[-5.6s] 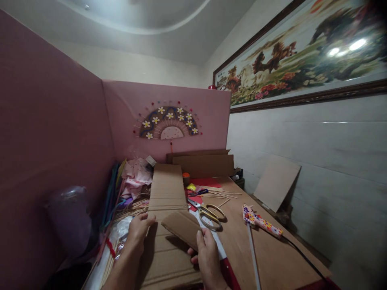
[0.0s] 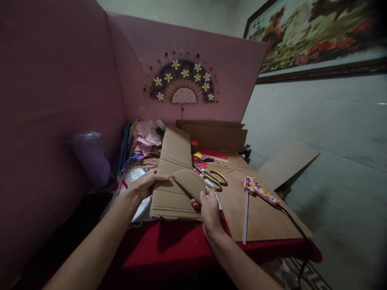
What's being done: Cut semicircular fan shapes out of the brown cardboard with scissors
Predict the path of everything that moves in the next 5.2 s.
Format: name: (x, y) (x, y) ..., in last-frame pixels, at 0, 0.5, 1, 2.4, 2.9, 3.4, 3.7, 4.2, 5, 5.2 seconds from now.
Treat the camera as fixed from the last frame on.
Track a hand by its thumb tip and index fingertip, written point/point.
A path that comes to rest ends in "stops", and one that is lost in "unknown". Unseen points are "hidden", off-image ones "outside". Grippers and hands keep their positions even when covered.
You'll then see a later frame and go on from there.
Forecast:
semicircular cardboard piece: (189, 183) (176, 198) (175, 198) (202, 177) (194, 181) (193, 181) (194, 180) (209, 178) (198, 178) (181, 190)
long brown cardboard sheet: (177, 165) (176, 161) (174, 166) hidden hidden (133, 158) (135, 161) (155, 151) (175, 161) (175, 160)
left hand: (173, 179)/(172, 173) (163, 171)/(166, 169) (165, 174)/(170, 177) unknown
right hand: (200, 190)/(200, 191) (194, 194)/(192, 193) (193, 196)/(192, 195) (215, 187)/(213, 194) (209, 187)/(207, 189) (209, 187)/(205, 189) (209, 187)/(207, 189) (220, 187)/(216, 194) (211, 187)/(210, 189) (200, 190)/(200, 191)

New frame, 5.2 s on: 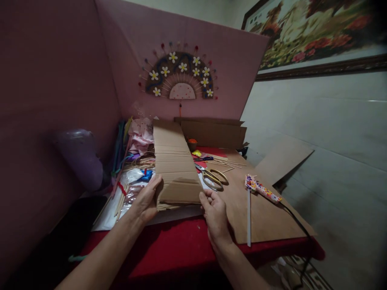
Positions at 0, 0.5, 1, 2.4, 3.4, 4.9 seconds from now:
long brown cardboard sheet: (174, 159) (176, 154) (180, 157) (181, 155) (183, 156) (184, 157)
left hand: (165, 176)/(167, 171) (164, 177)/(168, 171) (162, 173)/(167, 171) (167, 173)/(172, 176) (174, 183)/(171, 180) (175, 191)/(176, 180)

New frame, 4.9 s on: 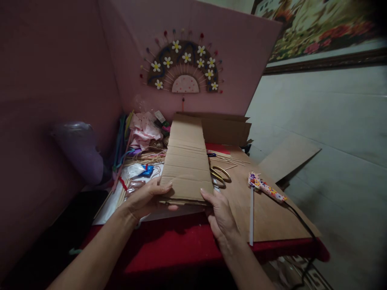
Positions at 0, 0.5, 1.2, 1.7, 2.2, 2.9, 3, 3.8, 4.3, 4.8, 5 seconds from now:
semicircular cardboard piece: (186, 189) (187, 189) (185, 187) (184, 183) (180, 188) (151, 182) (151, 182) (155, 170) stops
long brown cardboard sheet: (186, 153) (188, 151) (189, 149) (189, 151) (189, 151) (175, 135) (175, 134) (171, 123) (172, 120) (168, 115) (164, 112)
gold-handled scissors: (218, 174) (218, 174) (218, 174) (218, 174) (218, 174) (207, 168) (208, 168) (223, 239) (214, 234) (214, 234) (213, 231)
left hand: (176, 188)/(177, 176) (178, 188)/(177, 177) (178, 185)/(175, 174) (188, 185)/(182, 172) (185, 183)/(178, 176) (158, 176)/(153, 166) (158, 175)/(153, 166) (160, 166)/(153, 155) (164, 164)/(156, 153) (161, 163)/(152, 153) (161, 161)/(149, 152)
right hand: (201, 188)/(199, 182) (202, 187)/(201, 180) (201, 188)/(200, 178) (201, 187)/(200, 175) (197, 194)/(195, 187) (208, 176)/(209, 172) (211, 179)/(210, 174) (229, 266)/(206, 233) (199, 244)/(200, 228) (212, 261)/(200, 225) (206, 251)/(199, 223)

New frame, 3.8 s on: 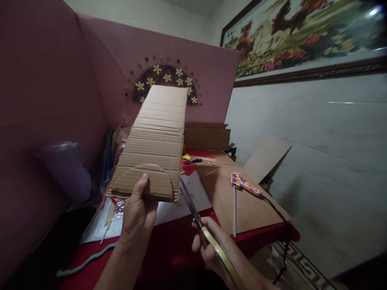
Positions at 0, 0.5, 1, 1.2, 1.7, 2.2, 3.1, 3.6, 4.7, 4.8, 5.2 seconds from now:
semicircular cardboard piece: (143, 180) (146, 179) (144, 178) (144, 177) (147, 176) (148, 179) (149, 179) (150, 179) (157, 185) stops
long brown cardboard sheet: (155, 137) (156, 135) (152, 131) (148, 129) (146, 126) (147, 127) (151, 130) (153, 129) (164, 138) (164, 138) (167, 136)
gold-handled scissors: (201, 228) (197, 227) (196, 227) (195, 225) (196, 221) (196, 221) (198, 223) (199, 222) (202, 220) stops
left hand: (148, 175)/(141, 167) (151, 173)/(143, 165) (148, 173)/(140, 165) (148, 171)/(137, 164) (151, 171)/(143, 165) (151, 173)/(144, 168) (152, 174)/(147, 168) (154, 174)/(148, 171) (160, 179)/(151, 173) stops
right hand: (206, 248)/(192, 231) (185, 240)/(188, 228) (194, 249)/(188, 225) (190, 242)/(187, 223) (190, 234)/(186, 221) (196, 238)/(185, 222) (196, 239)/(188, 227) (201, 246)/(188, 226) (203, 233)/(191, 227) (203, 234)/(190, 226) (196, 238)/(191, 232)

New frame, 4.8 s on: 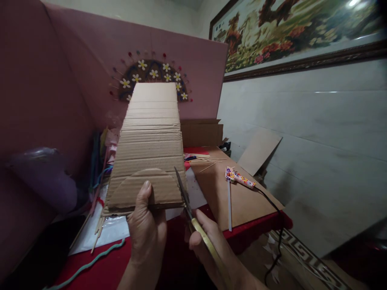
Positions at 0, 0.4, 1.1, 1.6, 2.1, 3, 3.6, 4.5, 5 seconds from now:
semicircular cardboard piece: (146, 188) (144, 188) (147, 192) (146, 193) (147, 197) stops
long brown cardboard sheet: (151, 138) (153, 135) (162, 138) (164, 136) (172, 141) (178, 137) (184, 136) (184, 148) (188, 150)
gold-handled scissors: (193, 221) (195, 223) (195, 220) (195, 219) (196, 218) (194, 210) (193, 213) (191, 207) (192, 208)
left hand: (149, 182)/(139, 176) (148, 182)/(139, 175) (151, 185)/(140, 175) (150, 187)/(145, 179) (152, 190)/(147, 184) (151, 188)/(144, 180) (152, 188)/(144, 180) (154, 189)/(147, 179) (154, 190)/(148, 178)
right hand: (193, 236)/(183, 227) (186, 241)/(184, 233) (191, 239)/(193, 236) (191, 238)/(187, 232) (192, 236)/(189, 228) (199, 222)/(185, 217) (185, 228)/(189, 224) (196, 215)/(189, 217) (202, 209)/(191, 226)

